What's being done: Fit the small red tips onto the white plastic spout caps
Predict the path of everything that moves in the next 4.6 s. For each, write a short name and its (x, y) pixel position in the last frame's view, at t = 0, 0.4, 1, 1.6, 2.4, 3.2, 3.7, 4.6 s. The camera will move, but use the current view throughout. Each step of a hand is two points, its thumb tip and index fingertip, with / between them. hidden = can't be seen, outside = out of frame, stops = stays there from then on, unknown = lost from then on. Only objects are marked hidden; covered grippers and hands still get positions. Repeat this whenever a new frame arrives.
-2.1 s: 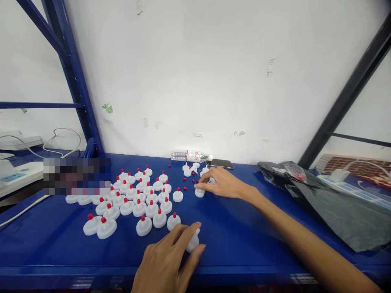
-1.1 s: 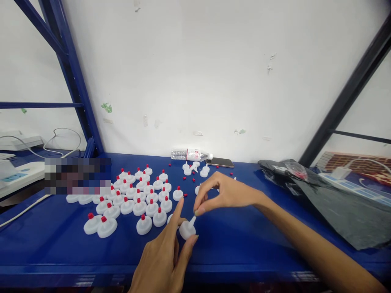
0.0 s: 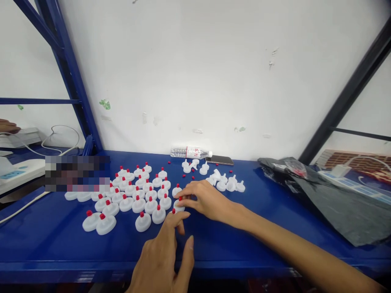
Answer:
white spout cap: (199, 188) (199, 188) (189, 234) (190, 231) (190, 232) (190, 232) (198, 187) (189, 194)
small red tip: hidden (198, 200) hidden hidden (195, 198) (196, 217) (199, 179) (190, 188)
left hand: (186, 238)/(188, 216) (184, 237)/(189, 215) (195, 237)/(195, 221) (196, 236)/(193, 214) (197, 235)/(194, 218) (198, 233)/(196, 223) (194, 237)/(195, 216) (191, 237)/(193, 212)
right hand: (175, 206)/(173, 201) (197, 183)/(199, 183) (191, 207)/(188, 211) (203, 198)/(193, 201) (196, 202)/(195, 202) (196, 232)/(191, 223) (197, 186)/(197, 185) (202, 180)/(203, 182)

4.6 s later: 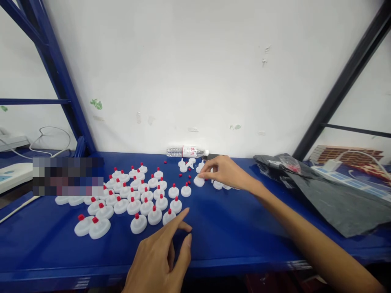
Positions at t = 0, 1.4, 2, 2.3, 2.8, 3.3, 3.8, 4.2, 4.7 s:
white spout cap: (199, 181) (185, 231) (186, 231) (186, 230) (194, 193) (192, 190) stops
white spout cap: hidden hidden (212, 174) (212, 174) (212, 174) (212, 174) (212, 170) (194, 205) (187, 235)
small red tip: hidden (193, 185) (189, 218) (191, 218) (194, 187) (192, 184) stops
left hand: (187, 237)/(189, 212) (191, 234)/(189, 221) (191, 233)/(192, 222) (188, 232)/(180, 202) (190, 235)/(184, 207) (190, 236)/(184, 209) (188, 234)/(186, 210) (189, 236)/(181, 203) (195, 240)/(193, 218)
right hand: (198, 179)/(200, 181) (193, 181)/(192, 190) (188, 217)/(184, 224) (190, 216)/(183, 230) (194, 185)/(192, 194) (202, 167)/(204, 167) (210, 167)/(213, 170) (192, 199)/(191, 205) (198, 171)/(192, 171)

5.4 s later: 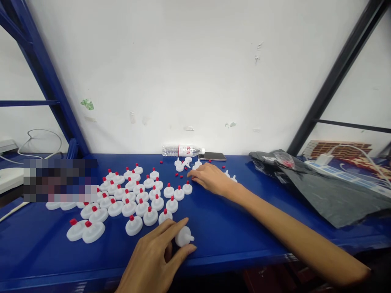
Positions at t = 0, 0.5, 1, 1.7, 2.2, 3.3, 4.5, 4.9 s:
white spout cap: (183, 237) (184, 237) (184, 239) (197, 178) (188, 185) stops
white spout cap: (195, 168) (195, 168) (195, 168) hidden hidden (180, 231) stops
small red tip: hidden (187, 190) (184, 232) (196, 172) (188, 179) stops
small red tip: hidden hidden hidden hidden hidden (177, 170) (177, 214) (175, 213)
left hand: (191, 242)/(190, 220) (193, 239)/(188, 231) (194, 238)/(184, 250) (186, 235)/(190, 220) (185, 237)/(190, 221) (187, 236)/(186, 219) stops
right hand: (195, 178)/(189, 178) (190, 193)/(186, 190) (186, 237)/(179, 234) (196, 174)/(193, 174) (189, 164)/(186, 167) (178, 172)/(180, 177) (183, 208)/(176, 223) (178, 219)/(174, 230)

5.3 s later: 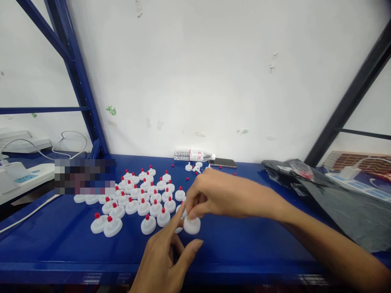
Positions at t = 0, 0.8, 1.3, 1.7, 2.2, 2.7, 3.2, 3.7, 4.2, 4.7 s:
white spout cap: (192, 225) (182, 184) stops
white spout cap: (189, 168) (187, 165) (187, 164) (177, 229) (178, 231) (184, 227) (181, 225) (179, 225) (183, 205) (193, 185)
small red tip: (189, 214) (184, 177) stops
small red tip: hidden hidden hidden hidden (187, 172) (191, 165) (187, 213) (185, 213) (191, 197) (195, 179)
left hand: (196, 235)/(188, 208) (190, 236)/(195, 210) (191, 234)/(195, 210) (195, 230)/(194, 214) (194, 231)/(195, 239) (196, 230)/(193, 218) (194, 226)/(193, 221) (193, 224)/(192, 220) (184, 219)/(183, 202) (187, 224)/(191, 214)
right hand: (192, 217)/(191, 219) (175, 171)/(179, 168) (189, 160)/(188, 161) (180, 227)/(177, 229) (190, 175)/(187, 173) (193, 168)/(192, 170) (189, 209)/(183, 221) (190, 211)/(186, 221) (191, 201)/(189, 203) (193, 184)/(195, 185)

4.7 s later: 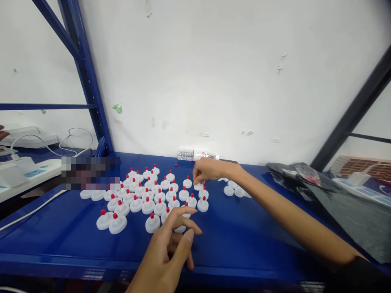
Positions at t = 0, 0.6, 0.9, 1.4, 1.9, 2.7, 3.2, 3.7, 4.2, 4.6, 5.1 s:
white spout cap: (202, 166) (202, 166) (202, 166) (202, 164) (189, 221) (193, 225) (191, 222) (190, 221) (190, 222) (202, 212) (201, 175)
small red tip: hidden hidden (199, 175) (199, 175) (200, 174) (200, 172) (190, 181) (190, 211) (188, 210) (198, 202) (198, 182)
left hand: (193, 224)/(196, 214) (195, 225)/(199, 219) (194, 225)/(199, 220) (194, 224)/(198, 217) (192, 224)/(189, 209) (199, 228)/(196, 214) (194, 223)/(192, 211) (192, 222)/(190, 210) (192, 222)/(192, 210) (187, 220)/(186, 203) (183, 220)/(190, 209)
right hand: (197, 184)/(199, 186) (190, 180)/(196, 183) (198, 168)/(199, 166) (199, 163)/(201, 163) (192, 220)/(196, 227) (203, 174)/(201, 175) (197, 184)/(189, 183) (194, 220)/(190, 221) (192, 220)/(189, 222) (201, 207)/(196, 205) (202, 172)/(200, 173)

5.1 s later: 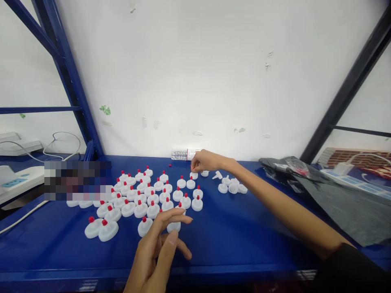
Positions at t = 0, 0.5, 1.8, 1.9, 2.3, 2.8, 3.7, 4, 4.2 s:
white spout cap: hidden (196, 165) (175, 219) (182, 224) (182, 225) (179, 223) (178, 224) (175, 227) (173, 215)
small red tip: (191, 182) (192, 173) (192, 173) (192, 173) (192, 173) (192, 173) hidden hidden hidden
small red tip: (170, 165) (170, 165) (170, 165) (170, 165) (168, 166) (171, 163) (170, 212) (169, 219) (169, 204)
left hand: (174, 222)/(182, 210) (174, 225)/(185, 217) (180, 225)/(178, 207) (182, 227)/(181, 210) (181, 230)/(184, 215) (183, 228)/(183, 213) (181, 225)/(173, 209) (178, 226)/(164, 209) (166, 219)/(154, 197)
right hand: (196, 171)/(194, 173) (194, 160)/(193, 161) (179, 211)/(180, 222) (179, 178)/(174, 183) (167, 166)/(168, 160) (175, 163)/(174, 165) (176, 210)/(177, 222) (171, 223)/(173, 228) (172, 206)/(170, 208)

